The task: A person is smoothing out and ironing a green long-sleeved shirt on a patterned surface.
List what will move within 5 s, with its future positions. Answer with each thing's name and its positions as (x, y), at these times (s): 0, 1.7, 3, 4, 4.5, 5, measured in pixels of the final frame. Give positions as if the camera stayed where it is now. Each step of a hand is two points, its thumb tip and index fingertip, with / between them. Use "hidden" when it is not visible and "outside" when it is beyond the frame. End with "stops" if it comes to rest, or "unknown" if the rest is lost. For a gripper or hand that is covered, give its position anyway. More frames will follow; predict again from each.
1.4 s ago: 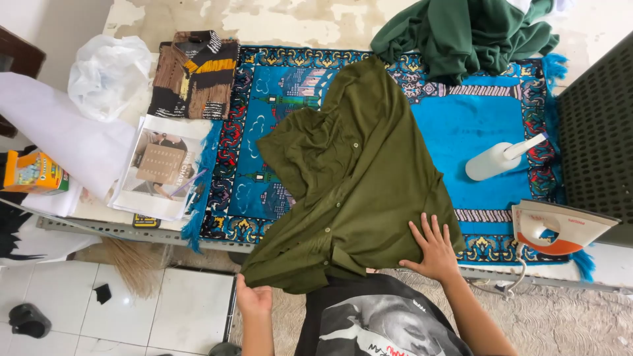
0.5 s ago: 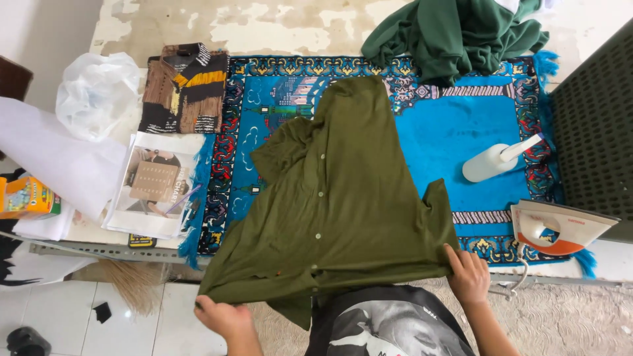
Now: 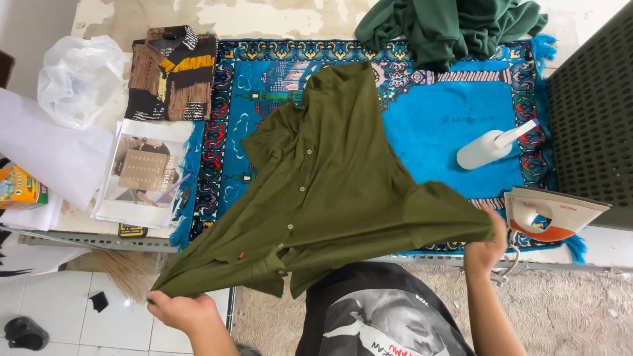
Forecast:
olive green button-up shirt: (331, 188) (289, 328) (304, 260) (286, 273) (259, 273) (340, 251)
left hand: (150, 294)/(151, 289) outside (164, 283)/(154, 285) (105, 317)/(93, 305) (64, 309)/(59, 306) (224, 274)/(209, 281)
right hand: (472, 222)/(485, 206) (397, 262)/(421, 260) (441, 322)/(432, 298) (487, 231)/(482, 219) (472, 240)/(481, 238) (487, 207)/(477, 213)

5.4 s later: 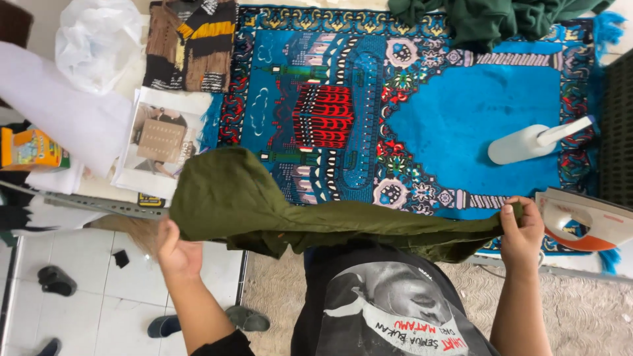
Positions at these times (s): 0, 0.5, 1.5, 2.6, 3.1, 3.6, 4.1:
olive green button-up shirt: (331, 220) (333, 226) (352, 221) (361, 227) (359, 227) (358, 227) (382, 208)
left hand: (174, 219)/(176, 206) (181, 219)/(173, 201) (264, 201)/(246, 212) (254, 210)/(251, 200) (248, 213)/(242, 197) (252, 207)/(249, 199) (343, 222)/(339, 216)
right hand: (508, 207)/(507, 205) (543, 203)/(521, 212) (477, 218)/(481, 215) (503, 231)/(507, 228) (502, 227)/(505, 222) (497, 224)/(502, 220) (398, 223)/(394, 214)

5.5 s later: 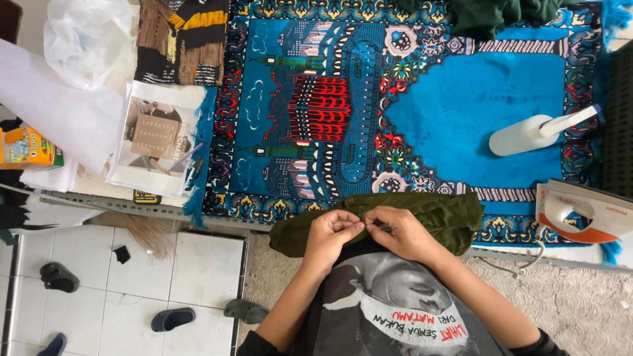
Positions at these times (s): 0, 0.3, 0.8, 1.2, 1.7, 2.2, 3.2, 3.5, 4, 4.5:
olive green button-up shirt: (396, 210) (396, 210) (396, 210) (396, 210) (396, 210) (396, 210) (396, 210) (355, 215) (352, 230) (309, 247)
left hand: (364, 225)/(360, 220) (365, 225)/(360, 219) (363, 224)/(358, 218) (364, 223)/(359, 218) (363, 222)/(360, 216) (362, 222)/(358, 216) (364, 220)/(359, 208) (350, 242)/(340, 213) (283, 221)/(287, 211) (181, 243)/(178, 249)
right hand: (369, 227)/(364, 225) (372, 220)/(368, 221) (377, 210)/(369, 216) (367, 227)/(364, 225) (372, 214)/(371, 220) (363, 223)/(366, 225) (361, 226)/(362, 223) (360, 230)/(358, 226) (440, 232)/(445, 220) (480, 223)/(479, 220)

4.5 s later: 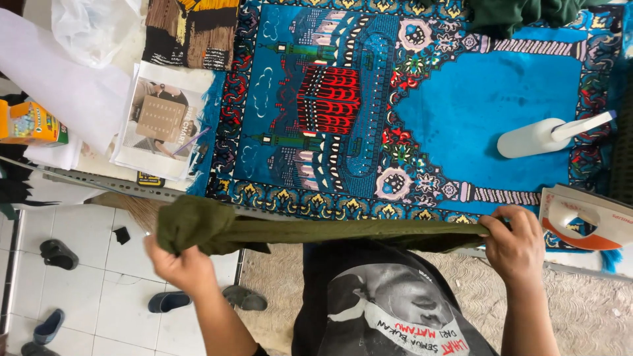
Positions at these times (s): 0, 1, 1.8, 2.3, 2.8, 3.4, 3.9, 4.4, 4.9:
olive green button-up shirt: (326, 231) (356, 115) (353, 134) (348, 144) (337, 150) stops
left hand: (185, 226)/(182, 231) (254, 13)/(261, 11) (227, 188)/(210, 185) (218, 201)/(210, 203) (205, 201)/(196, 202) (201, 203)/(192, 203) stops
right hand: (485, 222)/(484, 218) (488, 77)/(496, 74) (393, 248)/(405, 247) (420, 248)/(420, 248) (450, 245)/(458, 240) (466, 250)/(473, 237) (439, 213)/(450, 218) (461, 223)/(471, 219) (455, 232)/(463, 231)

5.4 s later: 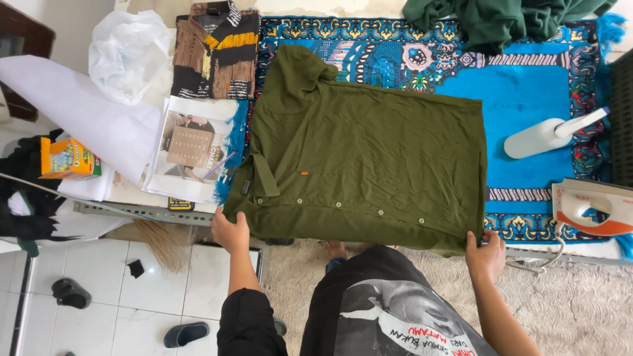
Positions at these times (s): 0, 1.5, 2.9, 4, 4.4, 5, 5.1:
olive green button-up shirt: (361, 163) (354, 151) (367, 151) (368, 146) (367, 143) (370, 140) (374, 140)
left hand: (237, 214)/(219, 209) (218, 175)/(218, 159) (330, 87)/(330, 80) (378, 95)/(373, 93) (382, 88)/(365, 88) (441, 99)/(443, 87) (464, 101)/(467, 86)
right hand: (469, 233)/(485, 232) (443, 201)/(473, 186) (481, 98)/(482, 101) (455, 99)/(459, 99) (462, 91)/(468, 92) (487, 171)/(488, 163) (507, 186)/(512, 180)

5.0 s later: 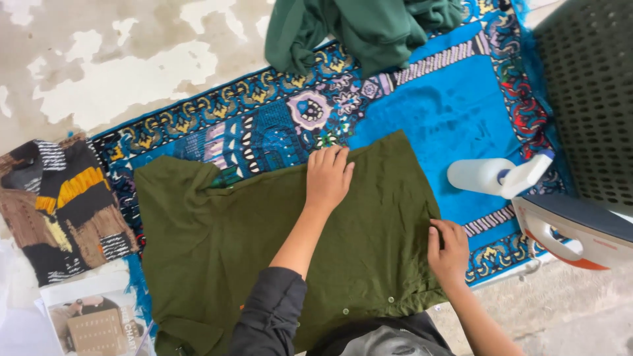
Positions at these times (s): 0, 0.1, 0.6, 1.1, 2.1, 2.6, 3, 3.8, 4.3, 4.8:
olive green button-up shirt: (292, 252) (297, 248) (319, 248) (323, 248) (326, 253) (323, 248) (319, 249) (329, 252) (303, 258) (302, 256)
left hand: (352, 164)/(347, 149) (379, 153)/(374, 136) (396, 138)/(395, 134) (403, 133)/(406, 134) (407, 148)/(399, 147) (413, 152)/(403, 141) (407, 152)/(403, 146) (293, 247)/(279, 232) (242, 238)/(215, 223) (278, 225)/(257, 203)
right hand: (433, 229)/(432, 220) (461, 236)/(463, 227) (436, 240)/(447, 227) (436, 262)/(442, 257) (438, 277)/(453, 276) (479, 281)/(480, 277) (474, 279)/(481, 274) (397, 230)/(404, 199) (381, 182)/(389, 152) (380, 181)/(394, 150)

